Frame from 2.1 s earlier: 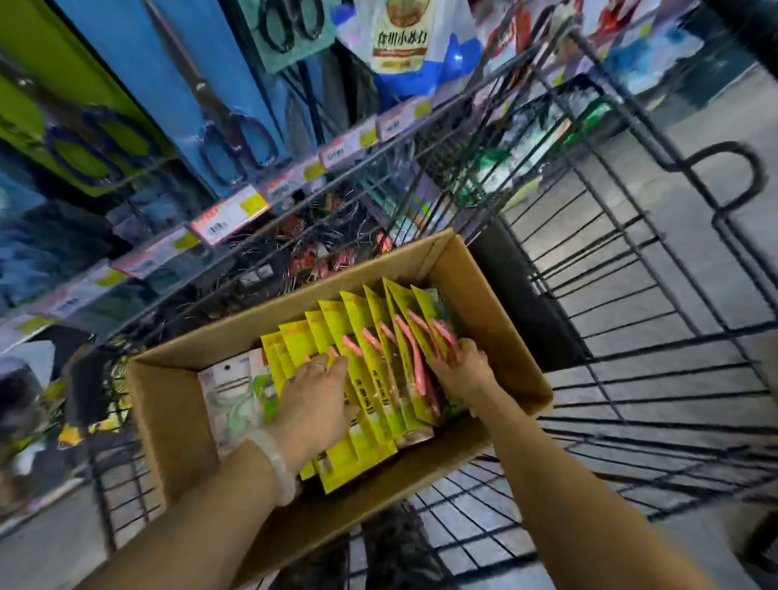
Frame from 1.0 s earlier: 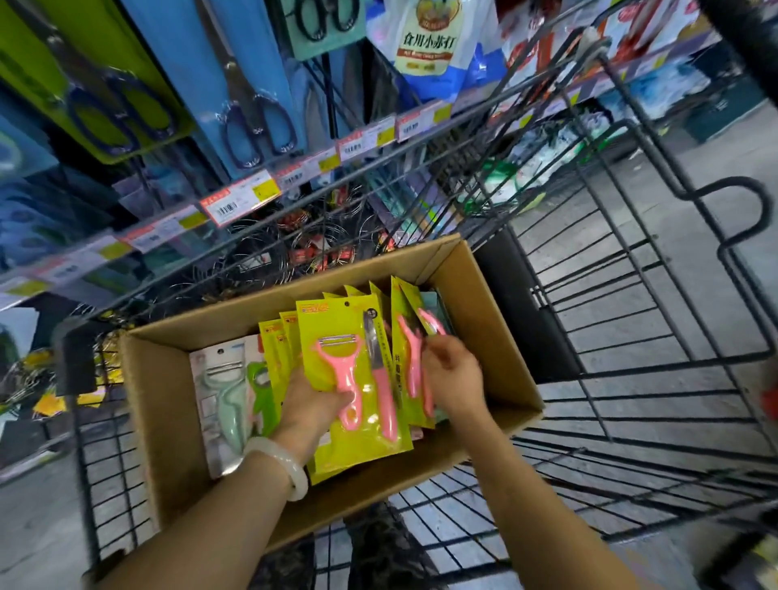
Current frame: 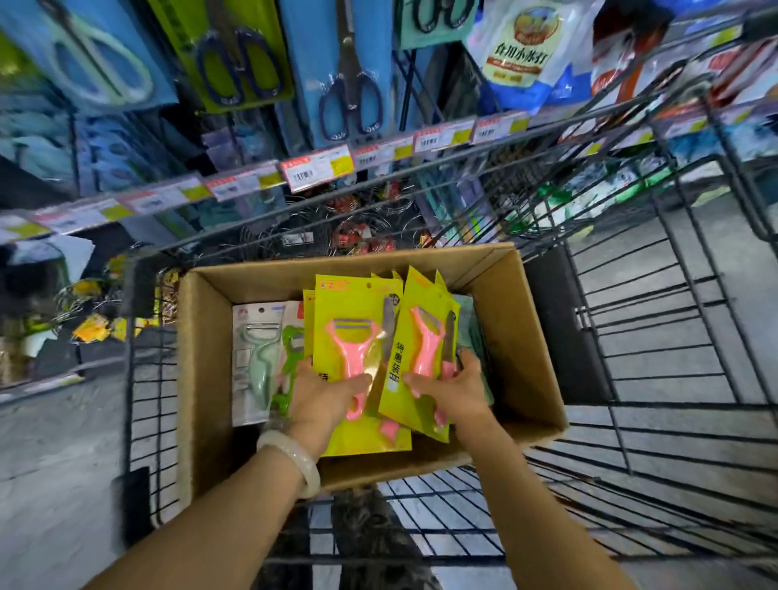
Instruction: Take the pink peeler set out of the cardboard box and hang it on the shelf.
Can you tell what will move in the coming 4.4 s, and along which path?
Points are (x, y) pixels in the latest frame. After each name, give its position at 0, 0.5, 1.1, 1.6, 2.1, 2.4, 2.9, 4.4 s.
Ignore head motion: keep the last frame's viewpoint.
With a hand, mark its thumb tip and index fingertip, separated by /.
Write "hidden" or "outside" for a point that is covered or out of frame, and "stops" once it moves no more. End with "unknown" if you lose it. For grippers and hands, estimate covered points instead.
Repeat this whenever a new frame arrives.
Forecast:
pink peeler set on yellow card: (359, 362) (113, 380) hidden hidden hidden hidden hidden hidden
pink peeler set on yellow card: (421, 354) (48, 455) hidden hidden hidden hidden hidden hidden
left hand: (371, 372)/(316, 354) (153, 400)/(119, 369) unknown
right hand: (401, 380)/(449, 350) (167, 440)/(293, 324) outside unknown

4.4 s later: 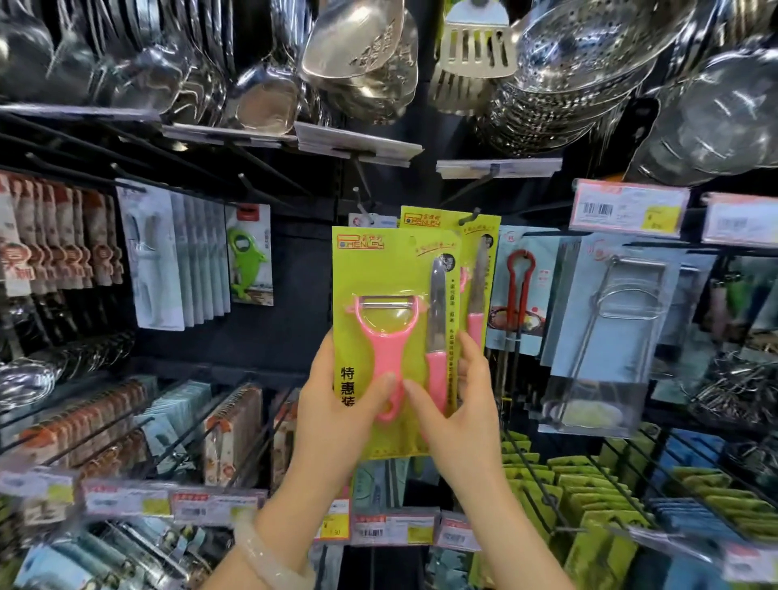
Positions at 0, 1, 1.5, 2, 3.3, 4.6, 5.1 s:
pink peeler set on yellow card: (394, 342) (442, 303) (467, 387) stops
left hand: (394, 374)/(363, 325) (437, 332)/(411, 276) (474, 439)/(464, 374) outside outside outside outside
right hand: (400, 380)/(455, 320) (447, 330)/(493, 288) (488, 432)/(507, 383) outside outside outside outside

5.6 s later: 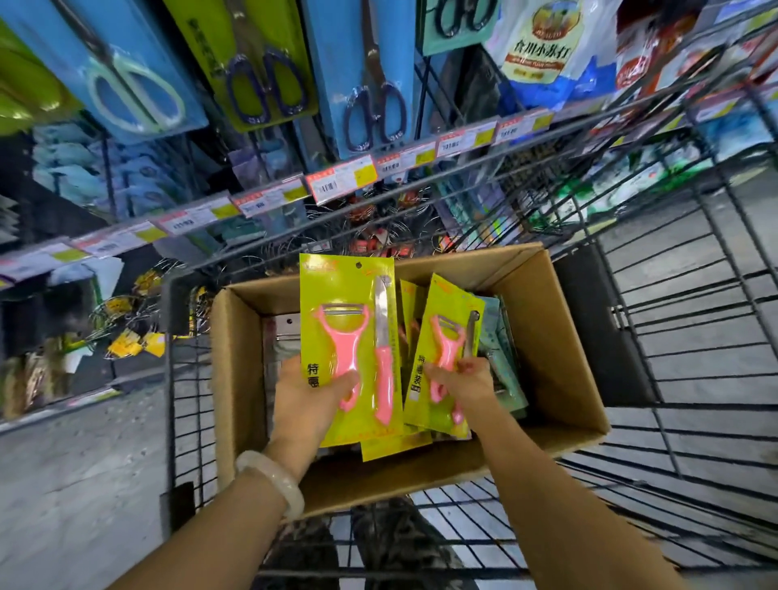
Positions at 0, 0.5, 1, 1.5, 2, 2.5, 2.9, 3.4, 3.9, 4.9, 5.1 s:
pink peeler set on yellow card: (350, 348) (241, 363) outside hidden hidden hidden hidden hidden hidden hidden hidden
pink peeler set on yellow card: (445, 355) (382, 350) outside hidden hidden hidden hidden hidden hidden hidden hidden
left hand: (356, 376)/(339, 363) (257, 387)/(235, 367) outside unknown
right hand: (425, 369)/(456, 367) (332, 381)/(429, 333) outside unknown

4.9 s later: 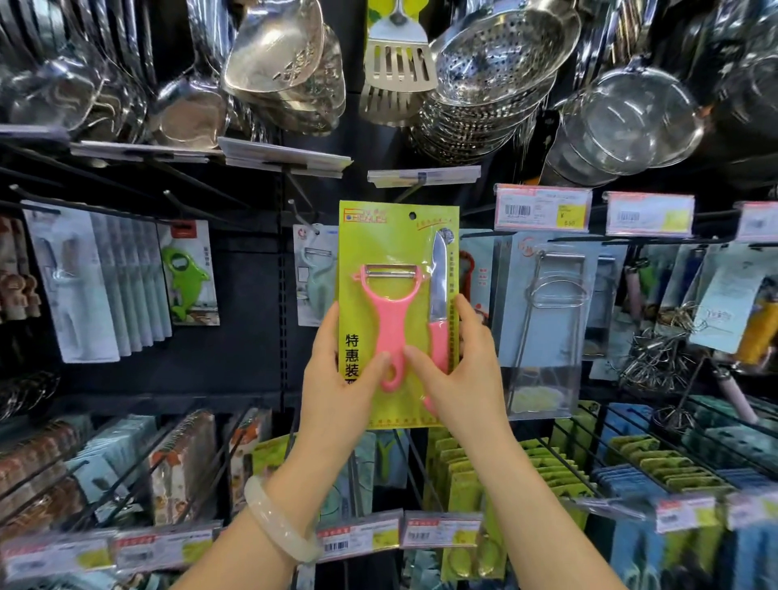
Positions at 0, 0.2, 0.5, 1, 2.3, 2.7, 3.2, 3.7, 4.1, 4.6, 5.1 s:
left hand: (391, 352)/(341, 299) (387, 353)/(342, 304) (399, 347)/(342, 300) (413, 462)/(391, 392) outside outside outside outside outside outside outside
right hand: (399, 344)/(453, 285) (397, 347)/(447, 292) (391, 335)/(434, 287) (425, 434)/(441, 374) outside outside outside outside outside outside outside

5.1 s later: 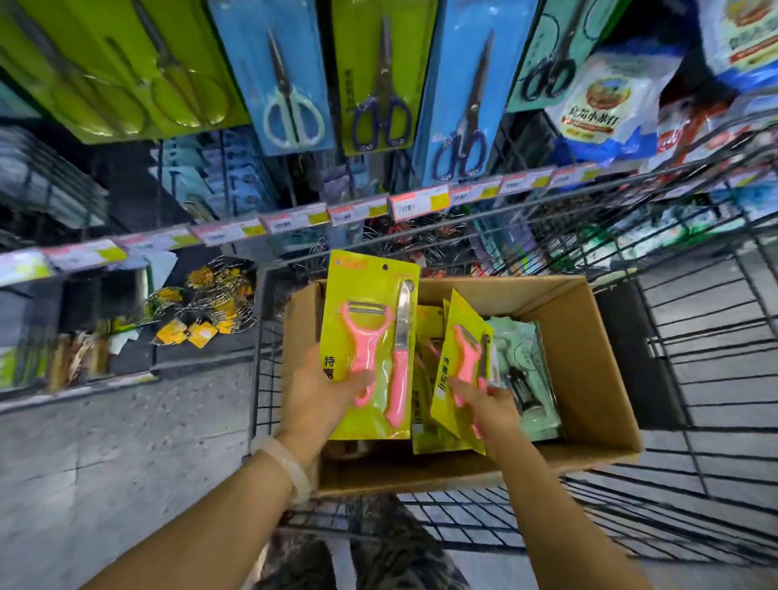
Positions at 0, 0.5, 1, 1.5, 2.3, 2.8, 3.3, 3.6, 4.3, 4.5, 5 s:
pink peeler set on yellow card: (367, 346) (152, 372) outside outside hidden hidden hidden hidden hidden hidden hidden
pink peeler set on yellow card: (464, 369) (268, 351) outside hidden hidden hidden hidden hidden hidden hidden hidden
left hand: (374, 372)/(350, 349) (131, 429)/(96, 390) outside unknown
right hand: (449, 382)/(469, 394) (199, 421)/(304, 351) outside unknown

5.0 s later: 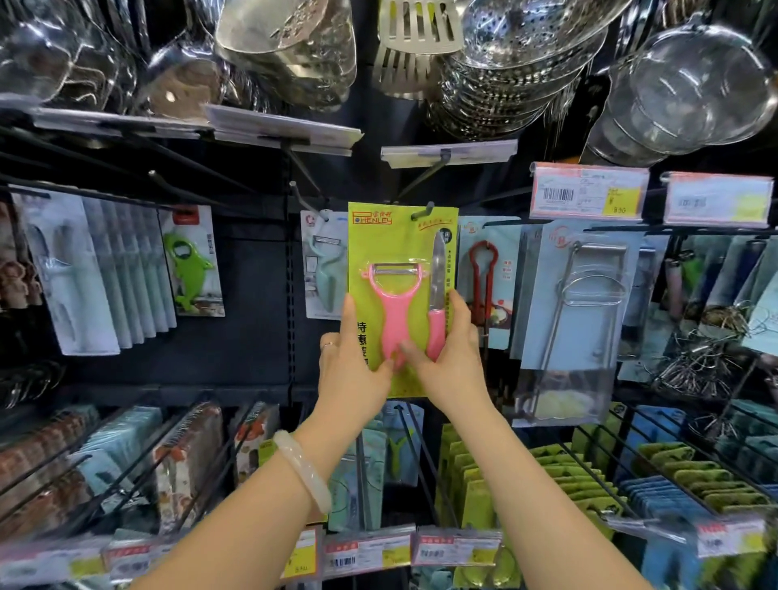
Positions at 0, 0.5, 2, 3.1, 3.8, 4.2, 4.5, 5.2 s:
left hand: (399, 355)/(342, 290) (391, 377)/(345, 325) outside outside outside outside outside outside
right hand: (400, 337)/(451, 285) (399, 363)/(439, 312) outside outside outside outside outside outside

